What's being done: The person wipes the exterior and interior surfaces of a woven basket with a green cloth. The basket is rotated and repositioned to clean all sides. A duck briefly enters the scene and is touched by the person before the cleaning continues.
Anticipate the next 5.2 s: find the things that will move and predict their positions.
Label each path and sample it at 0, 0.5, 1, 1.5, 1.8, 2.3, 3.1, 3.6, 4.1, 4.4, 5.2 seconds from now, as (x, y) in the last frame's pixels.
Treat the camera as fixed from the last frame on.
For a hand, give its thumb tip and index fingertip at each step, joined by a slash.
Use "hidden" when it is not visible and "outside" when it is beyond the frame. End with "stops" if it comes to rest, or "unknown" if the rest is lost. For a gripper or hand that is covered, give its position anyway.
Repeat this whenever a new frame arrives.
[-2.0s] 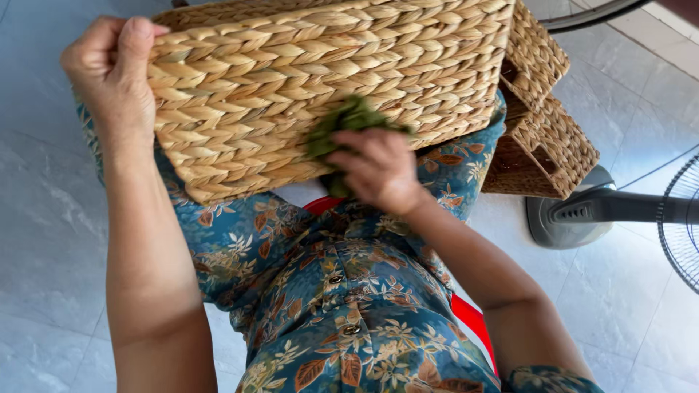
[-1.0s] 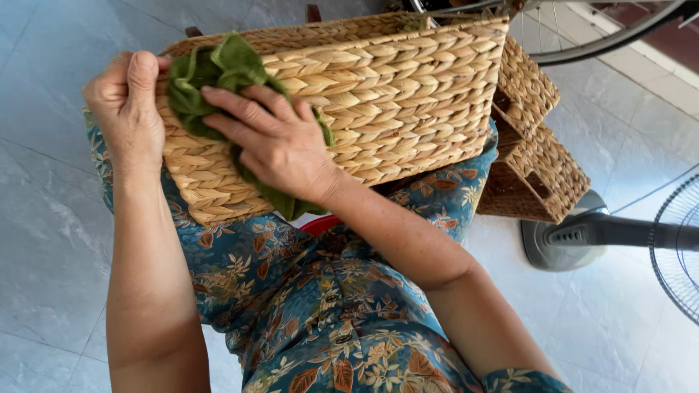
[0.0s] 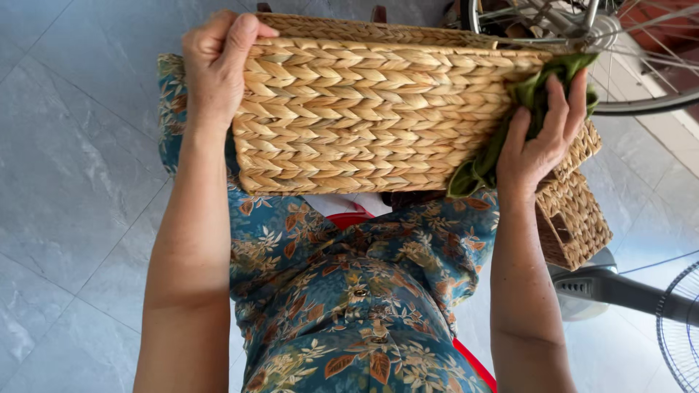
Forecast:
large woven basket: (377, 109) (393, 107) (403, 114) (396, 114) (398, 122) (416, 116) (400, 124) (407, 124) (411, 121) (405, 121) (393, 113)
green cloth: (530, 115) (340, 91) (367, 129) (569, 140) (519, 116) (332, 120) (532, 125) (359, 117) (370, 117) (505, 132) (500, 141)
left hand: (249, 22)/(267, 38) (224, 13)/(260, 26) (267, 20)/(267, 39) (261, 21)/(261, 42) (269, 22)/(269, 43) (272, 22)/(275, 40) (274, 31)/(278, 45) (270, 27)/(272, 45) (274, 26)/(277, 42) (277, 25)/(281, 43) (262, 18)/(261, 36)
right hand: (528, 114)/(549, 83) (344, 118)/(339, 90) (379, 131)/(374, 97) (584, 140)/(601, 118) (519, 135)/(530, 108) (313, 143)/(300, 109) (543, 130)/(566, 100) (343, 148)/(332, 119) (385, 137)/(385, 103) (520, 132)/(541, 105) (485, 151)/(507, 132)

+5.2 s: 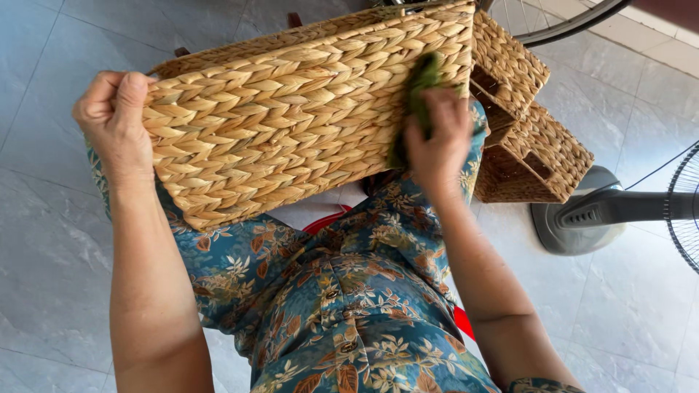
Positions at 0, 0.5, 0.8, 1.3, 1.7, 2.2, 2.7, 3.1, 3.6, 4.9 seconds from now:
large woven basket: (311, 115) (308, 117) (315, 119) (306, 115) (302, 118) (301, 130) (285, 133) (282, 149) (296, 137) (307, 135)
green cloth: (421, 104) (470, 114) (390, 141) (408, 103) (328, 86) (415, 77) (411, 97) (365, 142) hidden (465, 123)
left hand: (135, 77)/(148, 93) (139, 77)/(147, 93) (184, 77)/(177, 96) (218, 78)/(192, 97) (220, 75)/(195, 96) (222, 84)/(198, 106) (259, 81)/(232, 100) (302, 91)/(292, 87) (341, 100)/(331, 93) (124, 63)/(150, 90)
right hand: (412, 119)/(422, 92) (460, 123)/(476, 102) (395, 160)/(399, 140) (418, 103)/(422, 81) (335, 113)/(336, 79) (410, 82)/(418, 53) (406, 113)/(416, 82) (361, 181)/(372, 151) (262, 191)/(261, 172) (456, 131)/(471, 119)

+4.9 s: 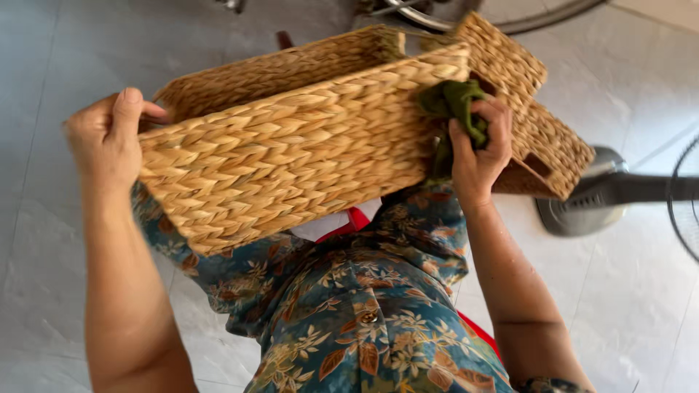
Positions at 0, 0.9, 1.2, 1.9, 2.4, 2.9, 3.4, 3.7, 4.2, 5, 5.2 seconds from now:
large woven basket: (306, 142) (264, 146) (267, 146) (264, 145) (280, 135) (276, 133) (285, 142) (286, 150) (290, 146) (277, 142) (268, 135)
green cloth: (453, 115) (244, 146) (191, 167) (284, 161) (182, 229) (237, 236) (254, 227) (267, 228) (211, 251) (204, 232) (305, 166)
left hand: (131, 94)/(155, 116) (79, 131)/(128, 149) (80, 130)/(130, 148) (92, 132)/(128, 138) (94, 122)/(128, 133) (95, 124)/(125, 129) (98, 117)/(136, 137) (93, 122)/(137, 139) (92, 123)/(137, 142) (84, 123)/(121, 139) (73, 125)/(121, 143)
right hand: (445, 123)/(459, 110) (264, 153)/(234, 124) (217, 192)/(181, 175) (297, 163)/(273, 144) (211, 248)/(166, 240) (259, 251)/(224, 244) (281, 233)/(247, 222) (287, 236)/(260, 225) (243, 259)/(211, 256) (232, 222)/(194, 208) (324, 151)/(303, 129)

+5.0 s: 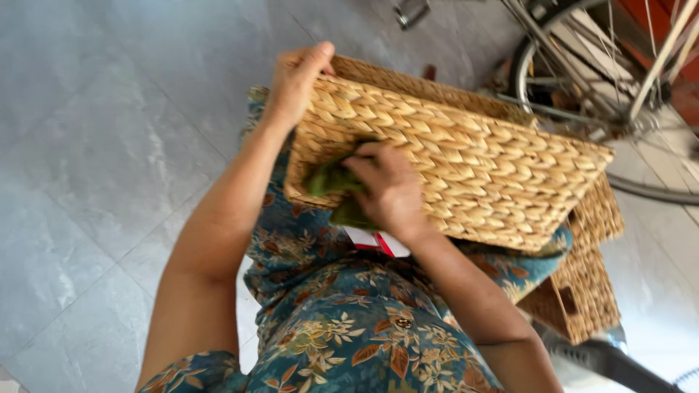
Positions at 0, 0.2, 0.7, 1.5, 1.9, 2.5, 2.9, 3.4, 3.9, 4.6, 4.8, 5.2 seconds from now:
large woven basket: (437, 158) (437, 149) (429, 163) (415, 155) (413, 154) (417, 150) (437, 146) (490, 148) (477, 154) (471, 155) stops
green cloth: (341, 186) (449, 190) (361, 150) (477, 154) (565, 191) (498, 207) (603, 254) (576, 237) (534, 255) (397, 137) (392, 161) (541, 181)
left hand: (326, 52)/(328, 78) (323, 50)/(328, 81) (318, 53)/(314, 78) (322, 44)/(311, 70) (324, 42)/(313, 69) (587, 145)/(560, 135) (595, 104)/(554, 113) (394, 18)/(374, 62) (387, 58)/(378, 76) (375, 64)/(375, 88) (378, 63)/(372, 86) (388, 65)/(366, 93)
right hand: (363, 193)/(354, 164) (471, 189)/(475, 164) (375, 158)/(362, 135) (446, 174)/(450, 150) (562, 202)/(578, 174) (493, 228)/(501, 212) (642, 257)/(642, 246) (604, 220)/(613, 199) (550, 237)/(560, 226) (377, 201)/(398, 146) (402, 187)/(391, 161) (553, 197)/(561, 172)

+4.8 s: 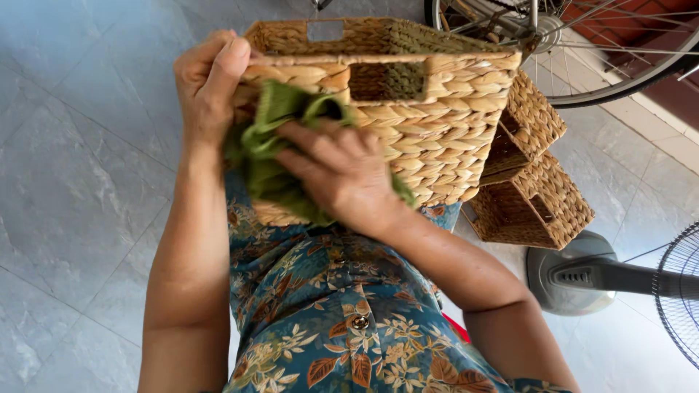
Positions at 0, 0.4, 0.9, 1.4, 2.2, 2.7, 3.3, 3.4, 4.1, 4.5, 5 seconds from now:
large woven basket: (374, 120) (370, 123) (379, 118) (375, 121) (341, 128) (369, 125) (380, 123) (378, 124) (380, 126) (377, 126) (370, 124)
green cloth: (289, 147) (455, 134) (346, 132) (446, 116) (421, 146) (342, 169) (396, 180) (441, 173) (358, 151) (487, 118) (362, 112)
left hand: (238, 40)/(247, 68) (249, 41)/(241, 78) (257, 34)/(256, 74) (243, 35)/(239, 75) (225, 43)/(223, 79) (234, 45)/(241, 78) (247, 44)/(242, 81) (247, 45)/(245, 82) (246, 44)/(245, 81) (252, 44)/(250, 77) (213, 45)/(251, 76)
right hand: (311, 173)/(285, 148) (470, 148)/(470, 120) (360, 155)/(347, 133) (432, 144)/(436, 119) (438, 180)/(435, 158) (312, 229)/(311, 203) (410, 192)/(418, 175) (455, 178)/(469, 159) (333, 177)/(329, 150) (488, 113)/(502, 90) (323, 127)/(316, 95)

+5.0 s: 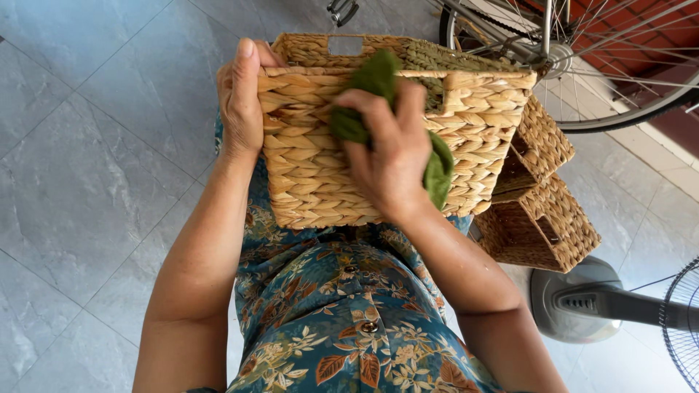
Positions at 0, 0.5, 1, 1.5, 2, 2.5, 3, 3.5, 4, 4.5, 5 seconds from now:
large woven basket: (388, 133) (390, 139) (386, 141) (389, 136) (390, 140) (387, 142) (393, 143) (384, 146) (387, 147) (387, 141) (409, 158)
green cloth: (382, 120) (384, 137) (489, 145) (323, 156) (411, 144) (449, 167) (320, 150) (302, 138) (311, 178) (398, 192) (321, 217)
left hand: (246, 52)/(277, 83) (257, 49)/(286, 81) (251, 48)/(282, 81) (252, 45)/(284, 83) (256, 45)/(283, 82) (244, 57)/(275, 85) (244, 58)/(274, 82) (249, 58)/(273, 81) (253, 56)/(277, 83) stops
right hand: (344, 133)/(340, 102) (370, 153)/(364, 120) (487, 150)/(505, 123) (264, 161)/(251, 128) (418, 159)/(415, 115) (441, 157)/(437, 138) (306, 154)/(290, 118) (290, 141)/(271, 108) (311, 203)/(289, 175) (404, 195)/(391, 169) (316, 244)/(298, 231)

